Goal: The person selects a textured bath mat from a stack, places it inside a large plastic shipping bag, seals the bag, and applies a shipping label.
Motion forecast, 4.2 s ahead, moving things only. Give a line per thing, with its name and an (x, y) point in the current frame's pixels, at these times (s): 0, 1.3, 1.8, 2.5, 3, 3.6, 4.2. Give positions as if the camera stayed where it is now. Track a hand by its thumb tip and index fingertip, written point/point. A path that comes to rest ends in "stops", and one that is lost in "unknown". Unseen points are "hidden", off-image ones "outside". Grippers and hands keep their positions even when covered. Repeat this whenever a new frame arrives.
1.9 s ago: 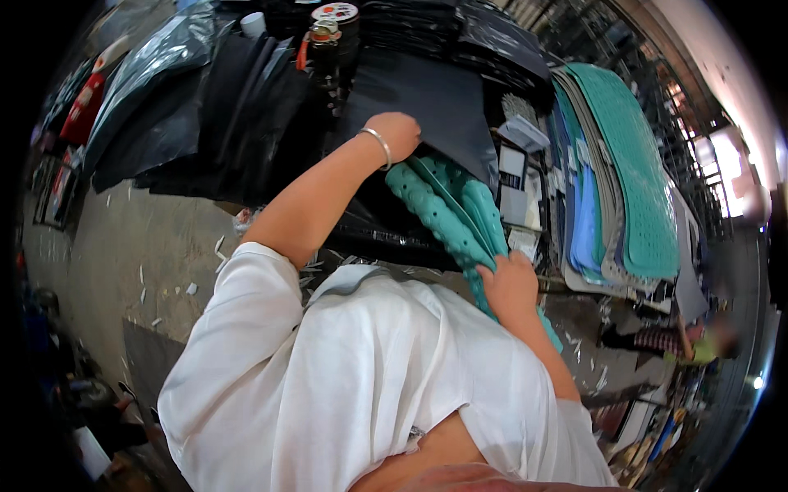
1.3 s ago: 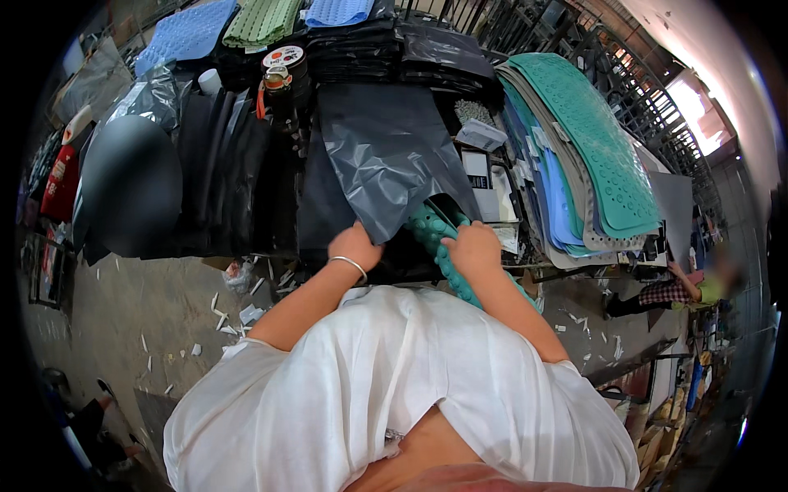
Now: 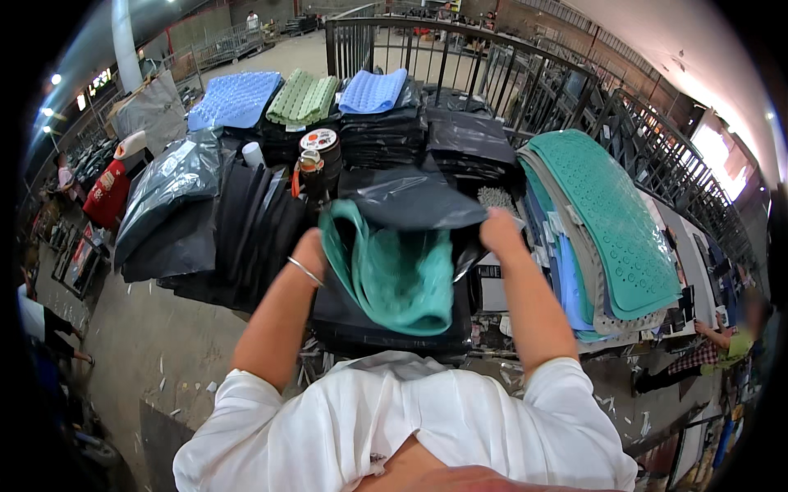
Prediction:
dark gray plastic shipping bag: (406, 200) (399, 280) (401, 297) (396, 301) (394, 277) (398, 268) (397, 264)
left hand: (339, 236)/(348, 239) (317, 366)/(323, 354) (326, 353)/(351, 355) (320, 363)/(344, 362) (320, 357)/(329, 351) (369, 330)/(358, 299) (359, 331)/(351, 301)
right hand: (487, 217)/(485, 220) (479, 362)/(481, 354) (478, 376)/(480, 371) (479, 433)/(482, 425) (462, 339)/(461, 337) (435, 329)/(446, 303) (520, 334)/(521, 334)

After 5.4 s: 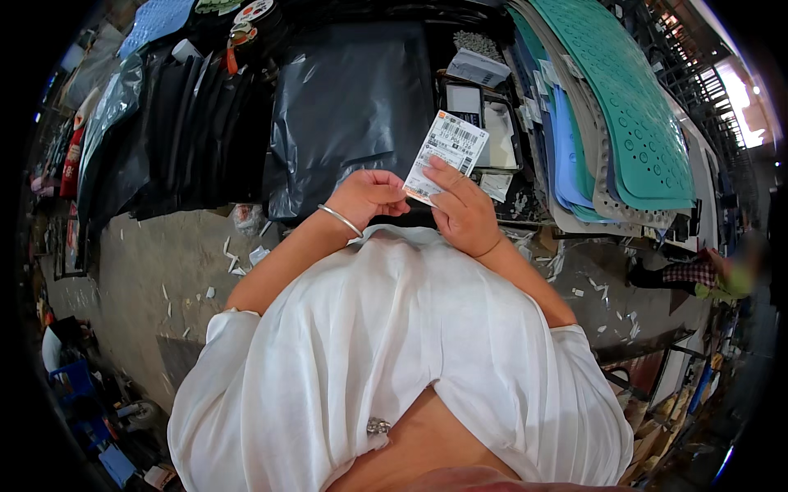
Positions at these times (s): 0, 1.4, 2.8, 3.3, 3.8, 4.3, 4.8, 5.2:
dark gray plastic shipping bag: (352, 117) (352, 117) outside hidden hidden hidden hidden hidden
white printed shipping label: (446, 155) (393, 190) hidden hidden hidden hidden hidden hidden
left hand: (402, 189)/(400, 195) (311, 223)/(311, 223) (85, 80)/(99, 56) unknown
right hand: (439, 203)/(443, 204) (430, 175)/(426, 178) (603, 166)/(633, 143) (632, 172)/(658, 155) (635, 172)/(658, 156) stops

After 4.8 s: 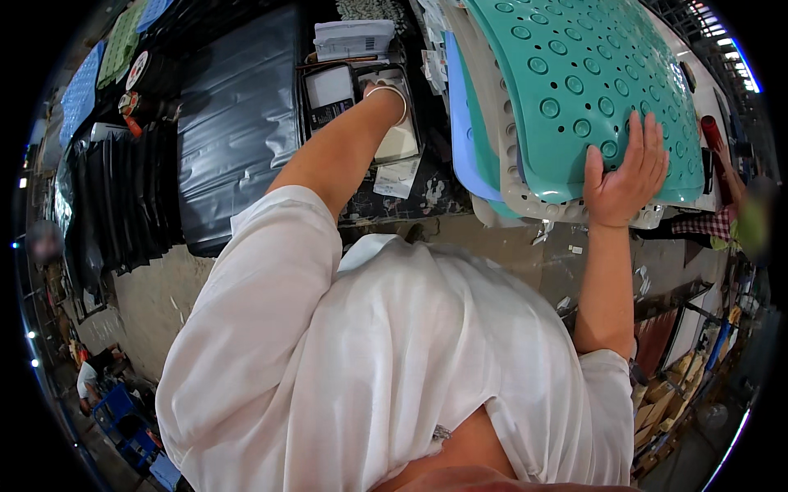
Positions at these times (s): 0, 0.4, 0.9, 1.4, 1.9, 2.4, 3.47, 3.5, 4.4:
left hand: (385, 116)/(392, 102) (386, 150)/(394, 116) (394, 157)/(402, 106) (391, 142)/(402, 99) (387, 136)/(392, 103) (384, 127)/(388, 95) (375, 101)/(378, 87) (376, 101)/(378, 87) (390, 146)/(392, 141)

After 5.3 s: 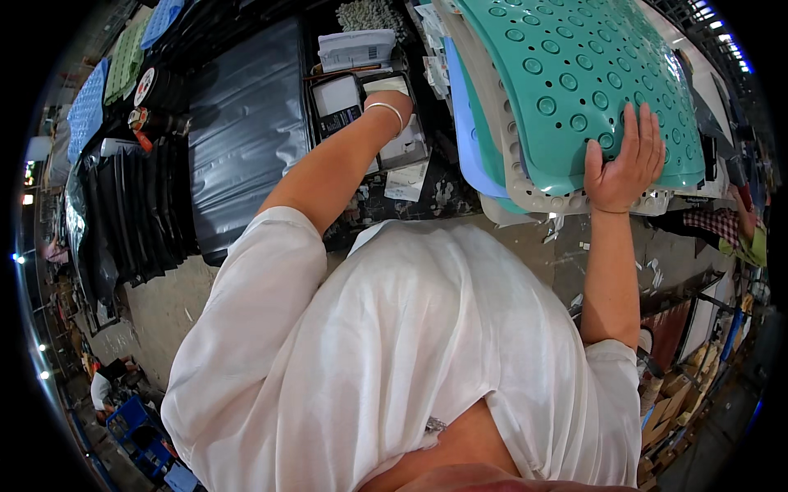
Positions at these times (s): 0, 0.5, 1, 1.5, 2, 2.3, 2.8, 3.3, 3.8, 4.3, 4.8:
left hand: (389, 122)/(393, 116) (393, 108)/(386, 88) (392, 117)/(388, 84) (397, 135)/(393, 108) (396, 116)/(403, 110) (396, 116)/(405, 111) (393, 113)/(406, 102) (391, 110)/(397, 99) (403, 133)/(399, 133) (401, 136)/(399, 134) (395, 114)/(395, 113)

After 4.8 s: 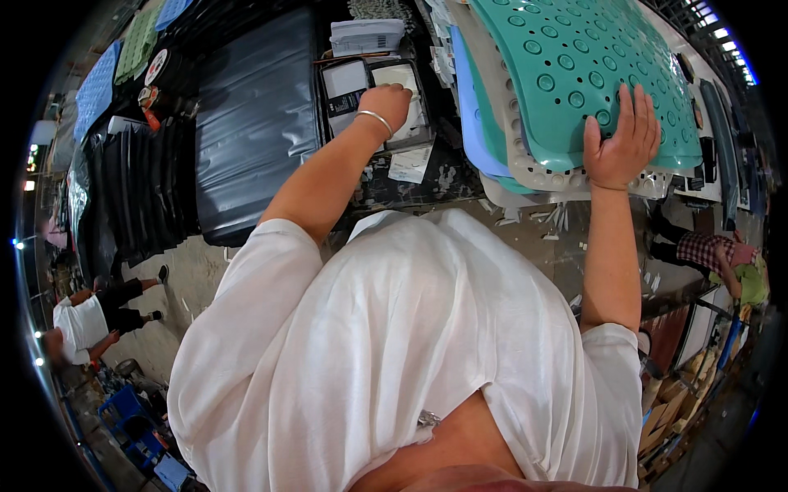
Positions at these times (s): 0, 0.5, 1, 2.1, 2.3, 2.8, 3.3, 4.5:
small white packet: hidden (363, 94) (364, 113) (390, 128) (375, 125) (381, 115) (431, 152) (336, 156)
small white packet: hidden hidden hidden hidden hidden hidden (395, 115) (393, 98)
green textured bath mat: (586, 61) (586, 61) (586, 61) (586, 61) (586, 61) (586, 61) (586, 61) (582, 39)
left hand: (401, 100)/(401, 99) (357, 100)/(354, 98) (349, 120)/(354, 113) (378, 154)/(387, 156) (364, 152)/(377, 152) (365, 145)/(378, 145) (388, 134)/(393, 139) (329, 157)/(337, 152)

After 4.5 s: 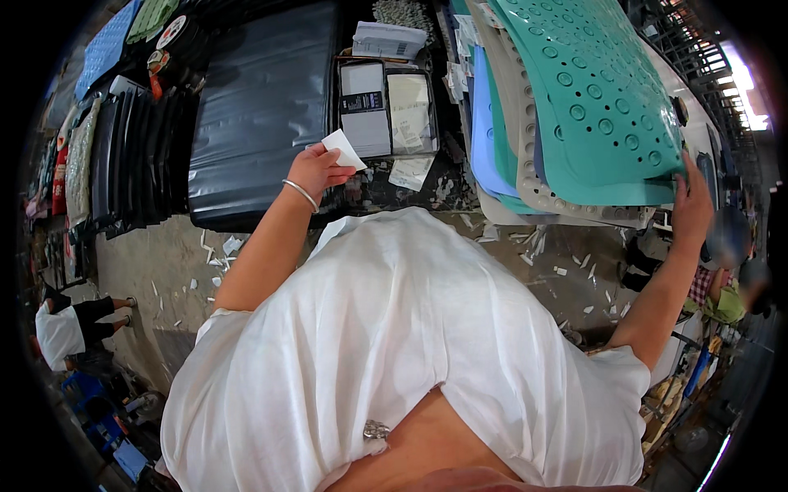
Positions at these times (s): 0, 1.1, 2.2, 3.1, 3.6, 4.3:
green textured bath mat: (597, 80) (674, 180) (621, 92) (630, 124) (646, 145) (659, 126)
left hand: (337, 151)/(344, 148) (590, 151)/(610, 141) outside (557, 0)/(568, 23) (593, 112)/(591, 79) (619, 55)/(619, 53)
right hand: (678, 175)/(684, 150) (717, 192)/(728, 191) (612, 83)/(623, 66) (643, 146)/(655, 146) (638, 131)/(649, 125) (613, 117)/(626, 94)

